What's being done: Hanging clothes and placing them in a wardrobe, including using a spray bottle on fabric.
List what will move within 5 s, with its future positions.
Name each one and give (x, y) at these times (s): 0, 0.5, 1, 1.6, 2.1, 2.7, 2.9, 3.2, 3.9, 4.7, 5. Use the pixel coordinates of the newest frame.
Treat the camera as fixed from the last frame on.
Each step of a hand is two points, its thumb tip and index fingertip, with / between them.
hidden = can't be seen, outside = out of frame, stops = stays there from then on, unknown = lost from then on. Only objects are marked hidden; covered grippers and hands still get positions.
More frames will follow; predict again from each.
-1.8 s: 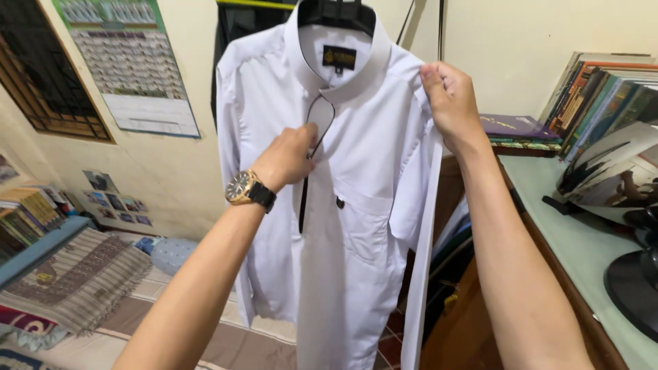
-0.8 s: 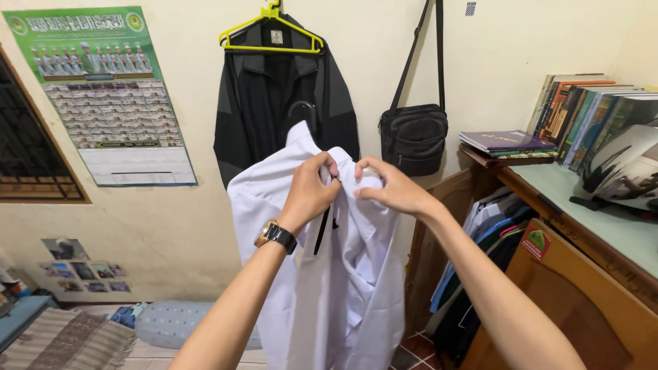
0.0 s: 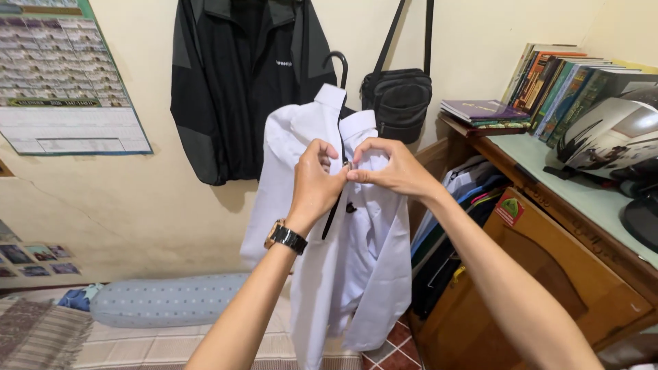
white shirt on black hanger: (331, 226) (341, 238) (338, 248) (352, 222) (365, 226) (370, 226) (356, 231) (343, 235) (332, 247) (325, 256) (321, 256)
left hand: (349, 166)/(331, 158) (359, 169)/(345, 159) (359, 177)/(350, 166) (378, 196)/(352, 196) (374, 194)/(351, 191) (352, 111)/(364, 68) (337, 118)/(359, 94) (354, 125)/(352, 127) (361, 187)/(341, 161) (343, 192)/(339, 173) (341, 202)/(336, 180)
right hand: (349, 180)/(358, 165) (359, 163)/(361, 158) (363, 170)/(367, 170) (389, 142)/(392, 144) (406, 137)/(427, 130) (453, 112)/(496, 100) (364, 199)/(382, 191) (365, 193)/(375, 198) (373, 167)/(364, 180) (348, 193)/(360, 185) (345, 195)/(356, 189)

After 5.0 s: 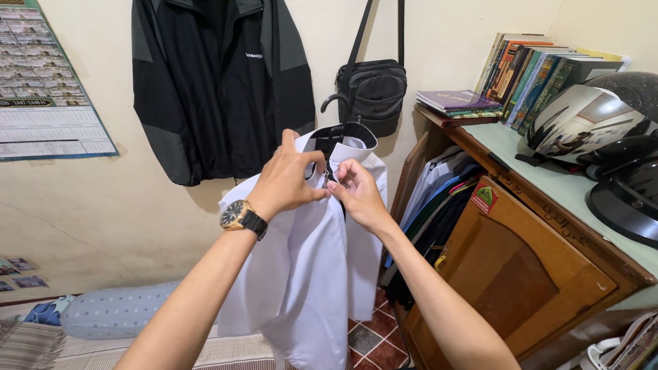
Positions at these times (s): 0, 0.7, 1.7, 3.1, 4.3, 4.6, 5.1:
white shirt on black hanger: (306, 247) (318, 259) (320, 268) (324, 244) (373, 246) (393, 253) (491, 281)
left hand: (325, 192)/(319, 170) (330, 188)/(325, 186) (334, 187)/(330, 187) (276, 209)/(270, 158) (363, 171)/(337, 157) (393, 193)/(373, 179) (401, 214)/(403, 226)
right hand: (329, 185)/(340, 178) (339, 201)/(347, 192) (337, 228)/(349, 231) (367, 103)/(364, 121) (439, 156)/(439, 153) (458, 241)/(455, 240) (542, 279)/(541, 287)

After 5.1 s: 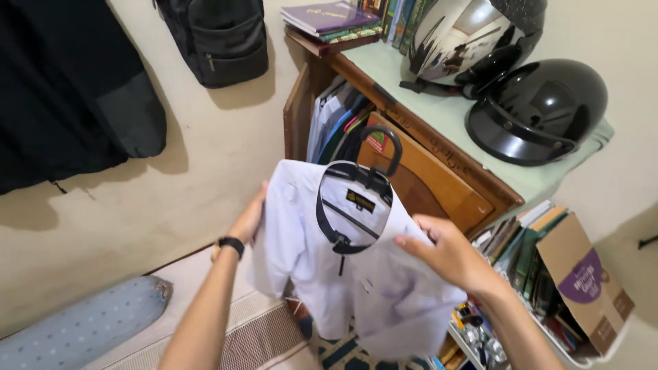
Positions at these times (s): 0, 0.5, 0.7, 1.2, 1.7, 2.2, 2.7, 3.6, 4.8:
white shirt on black hanger: (350, 257) (385, 212) (376, 198) (330, 152) (289, 107) (283, 105) (284, 97) (302, 126) (306, 122)
plain wooden wardrobe door: (298, 118) (298, 118) (298, 112) (273, 101) (276, 69) stops
left hand: (264, 183)/(275, 193) (305, 136)/(308, 143) (302, 127)/(296, 134) (275, 118)/(274, 123) (293, 101)/(288, 90) (273, 97)/(276, 84) (271, 89)/(276, 79) (334, 89)/(337, 83) (346, 85)/(349, 76)
right hand: (396, 242)/(399, 247) (435, 226)/(431, 221) (411, 209)/(406, 206) (341, 149)/(342, 155) (285, 128)/(290, 113) (334, 98)/(336, 104) (327, 100)/(334, 103) (342, 122)/(345, 117) (340, 128)/(344, 119)

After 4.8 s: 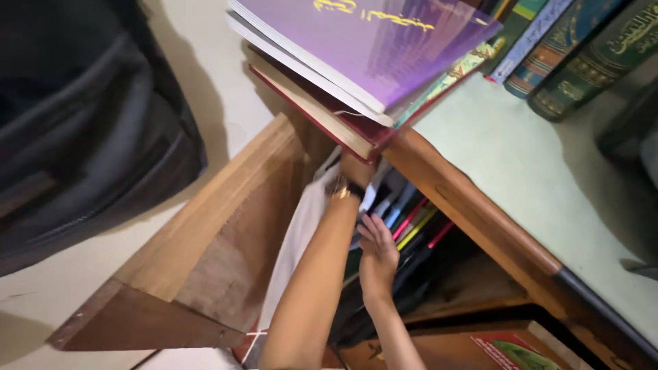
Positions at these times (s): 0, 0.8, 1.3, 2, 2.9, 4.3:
white shirt on black hanger: (303, 226) (309, 224) (306, 239) (326, 213) (317, 204) (291, 223)
left hand: (379, 151)/(386, 136) (330, 221)/(341, 193) (314, 288)/(298, 250) (321, 224)/(314, 226) (313, 221)/(299, 203) (354, 197)/(352, 162)
right hand: (368, 242)/(374, 219) (371, 253)/(388, 229) (359, 244)/(386, 221) (351, 200)/(363, 170) (341, 228)/(364, 195) (355, 240)/(383, 208)

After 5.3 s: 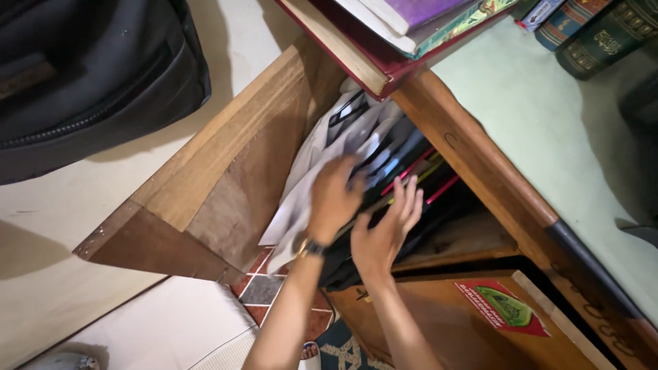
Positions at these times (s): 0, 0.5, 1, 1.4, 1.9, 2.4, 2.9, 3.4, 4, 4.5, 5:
left hand: (361, 180)/(356, 158) (360, 209)/(344, 195) (319, 246)/(301, 233) (282, 258)/(272, 251) (316, 253)/(309, 239) (341, 251)/(336, 239) (337, 204)/(319, 185) (398, 155)/(402, 123) (401, 169)/(405, 136) (394, 217)/(389, 186) (323, 281)/(312, 266)
right hand: (372, 210)/(402, 178) (362, 228)/(394, 195) (381, 225)/(395, 193) (375, 226)/(401, 188) (374, 225)/(398, 188) (371, 222)/(400, 192) (369, 228)/(404, 194) (390, 211)/(419, 180) (401, 208)/(432, 175) (397, 217)/(421, 183) (395, 220)/(417, 186)

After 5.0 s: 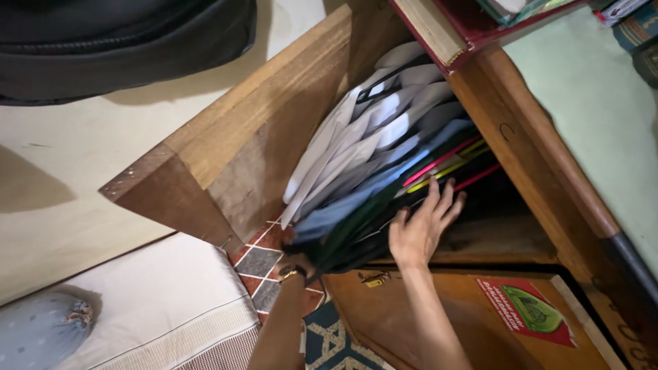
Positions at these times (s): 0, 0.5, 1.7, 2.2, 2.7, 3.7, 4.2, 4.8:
left hand: (316, 261)/(307, 245) (352, 217)/(345, 192) (425, 182)/(440, 151) (358, 236)/(361, 206) outside unknown
right hand: (405, 211)/(435, 179) (407, 214)/(435, 177) (429, 209)/(473, 188) (383, 233)/(416, 199) outside unknown

